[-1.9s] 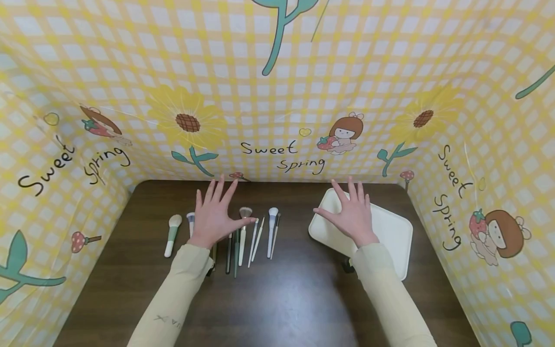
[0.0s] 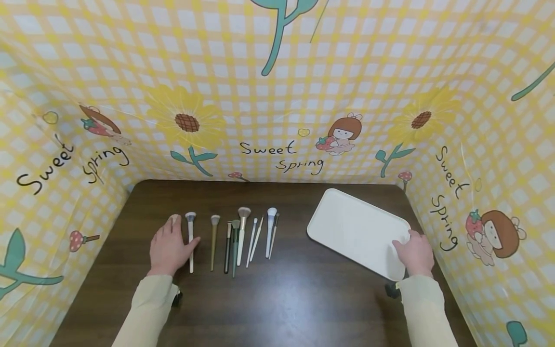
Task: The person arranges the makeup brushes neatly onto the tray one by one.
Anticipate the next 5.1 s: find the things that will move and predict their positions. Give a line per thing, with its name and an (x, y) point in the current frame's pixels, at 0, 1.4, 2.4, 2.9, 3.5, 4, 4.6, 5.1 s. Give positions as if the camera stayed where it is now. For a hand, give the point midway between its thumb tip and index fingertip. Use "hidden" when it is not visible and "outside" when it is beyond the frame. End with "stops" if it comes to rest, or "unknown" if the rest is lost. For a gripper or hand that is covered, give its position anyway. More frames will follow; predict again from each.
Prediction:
white rectangular tray: (358, 233) (357, 231) (338, 220) stops
chunky mint-green and white makeup brush: (175, 219) (175, 219) (175, 219) (175, 219) (175, 230) (175, 227) (187, 219) (202, 215)
left hand: (182, 226) (158, 242) (159, 243) (159, 244) (159, 244) (160, 240) (173, 229) (189, 225)
right hand: (392, 236) (395, 253) (376, 226) (371, 225) (358, 233) stops

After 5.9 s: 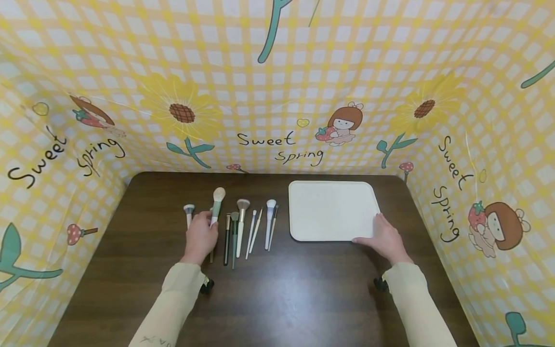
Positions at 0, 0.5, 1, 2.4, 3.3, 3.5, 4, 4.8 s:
chunky mint-green and white makeup brush: (216, 209) (223, 207) (233, 206) (262, 210) (284, 208) (288, 207) (295, 208) (297, 210)
left hand: (206, 216) (213, 213) (223, 212) (252, 218) (274, 217) (277, 216) (284, 213) (286, 217)

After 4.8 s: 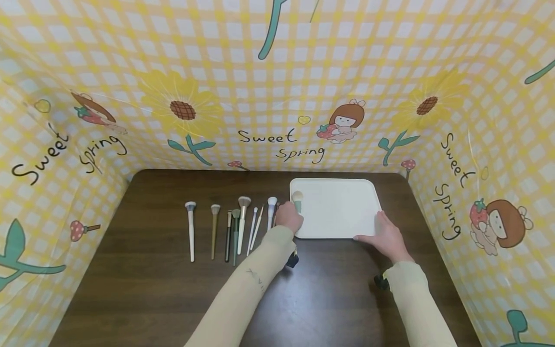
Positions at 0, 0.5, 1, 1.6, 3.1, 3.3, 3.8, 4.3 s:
left hand: (287, 215) (288, 214) (289, 206) (292, 201) (263, 194) (259, 196) (245, 199) (230, 203)

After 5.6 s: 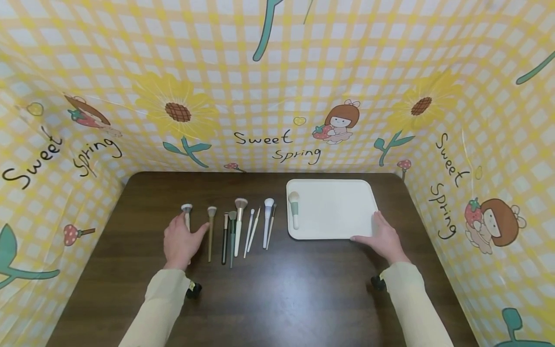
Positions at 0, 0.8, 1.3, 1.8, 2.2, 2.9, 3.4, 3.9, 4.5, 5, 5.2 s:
long white makeup brush with gray bristles: (187, 222) (187, 222) (188, 233) (188, 228) (189, 222) (195, 216) (201, 213) (210, 211) (218, 208) (228, 207) (233, 205)
left hand: (188, 217) (180, 234) (180, 237) (181, 232) (182, 225) (186, 219) (192, 216) (200, 213) (209, 212) (220, 209) (225, 209)

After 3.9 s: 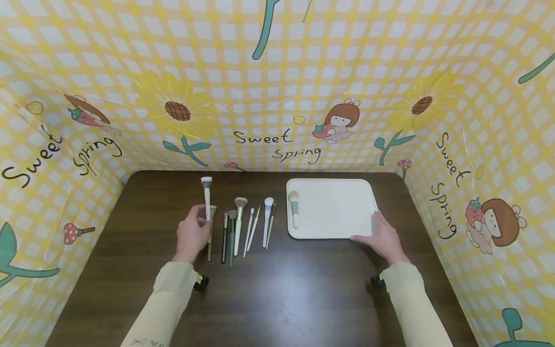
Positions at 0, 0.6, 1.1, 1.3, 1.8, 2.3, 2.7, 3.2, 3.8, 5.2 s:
long white makeup brush with gray bristles: (208, 210) (217, 207) (227, 206) (232, 204) (244, 203) (256, 201) (264, 200) (274, 202) (283, 204) (304, 199)
left hand: (200, 212) (209, 211) (220, 209) (225, 208) (236, 206) (248, 203) (256, 202) (265, 204) (274, 206) (294, 199)

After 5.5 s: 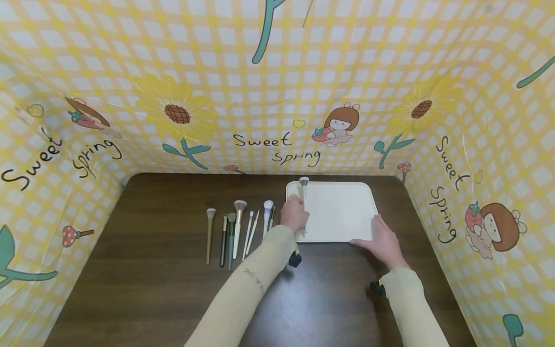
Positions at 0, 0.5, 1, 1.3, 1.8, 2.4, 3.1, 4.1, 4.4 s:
left hand: (295, 207) (296, 217) (296, 218) (297, 220) (301, 211) (302, 202) (292, 202) (268, 207) (260, 209)

